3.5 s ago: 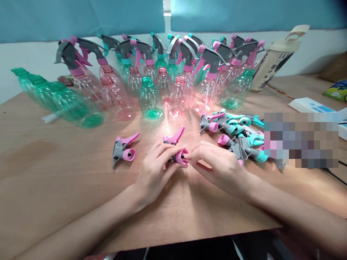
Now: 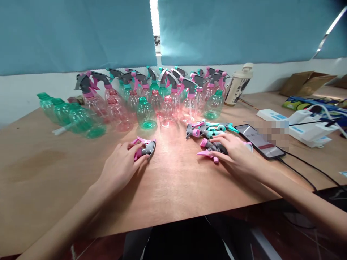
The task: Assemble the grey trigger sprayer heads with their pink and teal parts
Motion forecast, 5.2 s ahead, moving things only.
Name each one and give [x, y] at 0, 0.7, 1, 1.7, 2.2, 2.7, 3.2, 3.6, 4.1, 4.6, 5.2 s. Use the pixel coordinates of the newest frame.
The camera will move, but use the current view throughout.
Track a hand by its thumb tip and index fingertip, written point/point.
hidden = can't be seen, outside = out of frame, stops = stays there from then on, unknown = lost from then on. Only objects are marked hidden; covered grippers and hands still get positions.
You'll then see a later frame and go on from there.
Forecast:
grey and pink sprayer head: [214, 150] [200, 148] [184, 146] [180, 168] [176, 167] [175, 166] [173, 162] [175, 164] [176, 164] [180, 168] [179, 174]
small white gasket ring: hidden hidden [183, 139] [179, 153] [174, 151] [175, 151] [178, 151] hidden hidden hidden hidden
left hand: [147, 154]/[146, 147] [149, 150]/[148, 146] [148, 154]/[141, 140] [180, 159]/[178, 150] [174, 158]/[173, 149] [177, 157]/[176, 144] [177, 156]/[181, 146] [178, 159]/[185, 152] [178, 158]/[185, 150] [181, 158]/[187, 150] [183, 165]/[188, 154]
right hand: [209, 153]/[209, 145] [195, 144]/[196, 140] [182, 145]/[183, 136] [179, 159]/[181, 152] [178, 157]/[175, 152] [179, 154]/[178, 151] [183, 154]/[184, 146] [184, 156]/[182, 140] [182, 160]/[180, 140] [182, 160]/[178, 145] [184, 164]/[177, 150]

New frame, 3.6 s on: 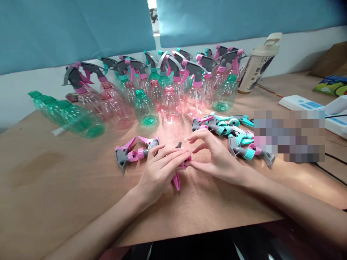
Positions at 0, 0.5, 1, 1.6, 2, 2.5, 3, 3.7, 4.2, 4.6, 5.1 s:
grey and pink sprayer head: [179, 165] [179, 164] [184, 168] [182, 175] [182, 174] [184, 177] [184, 177] [173, 164] [173, 164] [171, 163] [170, 163]
small white gasket ring: hidden hidden hidden hidden hidden hidden hidden [185, 157] [185, 156] [188, 156] [187, 146]
left hand: [182, 164]/[191, 157] [182, 163]/[190, 154] [185, 164]/[192, 155] [189, 172]/[194, 159] [188, 170]/[193, 157] [189, 170]/[194, 162] [187, 169]/[194, 159] [180, 161]/[183, 151] [180, 161]/[182, 149] [178, 161]/[180, 149] [176, 161]/[178, 147]
right hand: [189, 161]/[187, 143] [187, 165]/[184, 143] [187, 165]/[182, 148] [189, 171]/[181, 153] [185, 169]/[178, 155] [190, 173]/[179, 153] [185, 168]/[179, 153] [181, 155]/[189, 155] [183, 157]/[187, 164] [187, 155]/[190, 162] [188, 144]/[194, 155]

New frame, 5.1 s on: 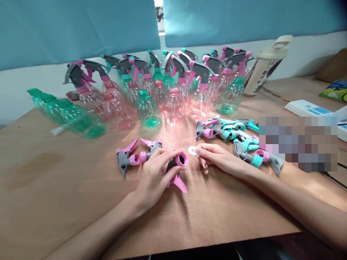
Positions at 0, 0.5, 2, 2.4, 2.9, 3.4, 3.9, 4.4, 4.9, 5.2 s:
grey and pink sprayer head: [175, 168] [178, 172] [180, 179] [180, 178] [180, 182] [182, 182] [182, 182] [180, 181] [178, 169] [175, 165]
small white gasket ring: [192, 150] [189, 161] [191, 168] [190, 168] [191, 171] [191, 172] [190, 171] [184, 163] [178, 156] [173, 154]
left hand: [181, 165]/[183, 152] [183, 171]/[187, 155] [188, 177]/[191, 162] [190, 177]/[192, 162] [189, 179]/[193, 164] [191, 179]/[194, 166] [191, 179]/[194, 167] [188, 175]/[190, 162] [182, 163]/[179, 146] [178, 160]/[176, 143]
right hand: [194, 149]/[200, 160] [191, 158]/[197, 170] [193, 170]/[193, 168] [193, 169]/[191, 169] [197, 171]/[190, 173] [195, 174]/[193, 174] [194, 175]/[189, 171] [190, 172]/[187, 170] [196, 160]/[189, 150] [195, 157]/[191, 148]

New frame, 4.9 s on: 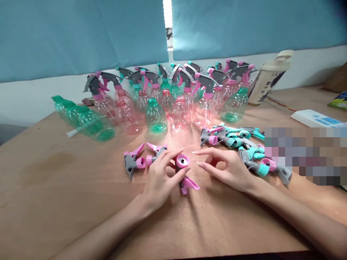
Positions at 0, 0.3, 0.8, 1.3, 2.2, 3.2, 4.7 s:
grey and pink sprayer head: [183, 173] [181, 169] [180, 169] [166, 159] [149, 153] [156, 171] [156, 171]
small white gasket ring: [183, 160] [178, 158] [178, 158] [165, 151] hidden hidden hidden
grey and teal sprayer head: [253, 164] [253, 164] [253, 164] [253, 164] [253, 164] [250, 163] [227, 184]
pile of grey, teal and pink sprayer heads: [239, 139] [239, 139] [239, 139] [239, 139] [239, 139] [239, 139] [230, 147]
left hand: [187, 167]/[184, 151] [183, 165]/[181, 148] [182, 164]/[177, 146] [173, 155]/[170, 141] [148, 153]/[147, 143] [195, 185]/[202, 179] [224, 154]/[213, 136]
right hand: [201, 165]/[194, 155] [200, 162]/[196, 154] [200, 162]/[196, 153] [200, 164]/[195, 157] [210, 179]/[203, 172] [239, 177]/[241, 155] [232, 167]/[228, 147]

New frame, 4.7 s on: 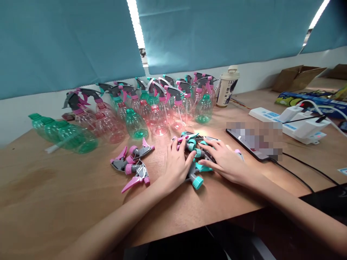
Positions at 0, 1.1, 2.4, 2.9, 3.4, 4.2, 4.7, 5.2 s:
grey and teal sprayer head: [195, 173] [195, 173] [166, 182] [164, 176] stops
left hand: [193, 152]/[185, 137] [190, 145]/[186, 138] [173, 188]/[171, 176] [171, 183]/[168, 169] [169, 179]/[167, 166] [169, 181]/[170, 165] [167, 179]/[167, 167] [165, 180]/[164, 170]
right hand: [199, 161]/[198, 145] [194, 148]/[194, 136] [171, 156]/[165, 146] [179, 149]/[179, 152] [170, 177]/[166, 176] [170, 180]/[161, 176] [166, 176]/[167, 164] [162, 175]/[160, 156]

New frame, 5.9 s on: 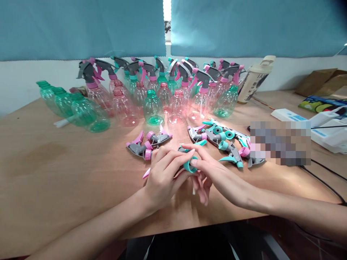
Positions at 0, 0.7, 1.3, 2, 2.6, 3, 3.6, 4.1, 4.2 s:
grey and teal sprayer head: [188, 163] [186, 161] [187, 161] [185, 158] [184, 160] [185, 161] [187, 159] [184, 156] [184, 156]
left hand: [193, 168]/[196, 156] [189, 163]/[193, 154] [190, 165]/[192, 155] [187, 159]/[191, 152] [187, 161]/[189, 156] [189, 162]/[191, 154] [189, 160]/[193, 152] [188, 156]/[191, 150] [187, 157]/[190, 150]
right hand: [190, 159]/[182, 146] [185, 157]/[175, 143] [185, 150]/[176, 144] [185, 149]/[173, 147] [177, 155]/[169, 150] [186, 161]/[172, 144] [189, 156]/[174, 149] [186, 154]/[174, 148] [186, 157]/[175, 149]

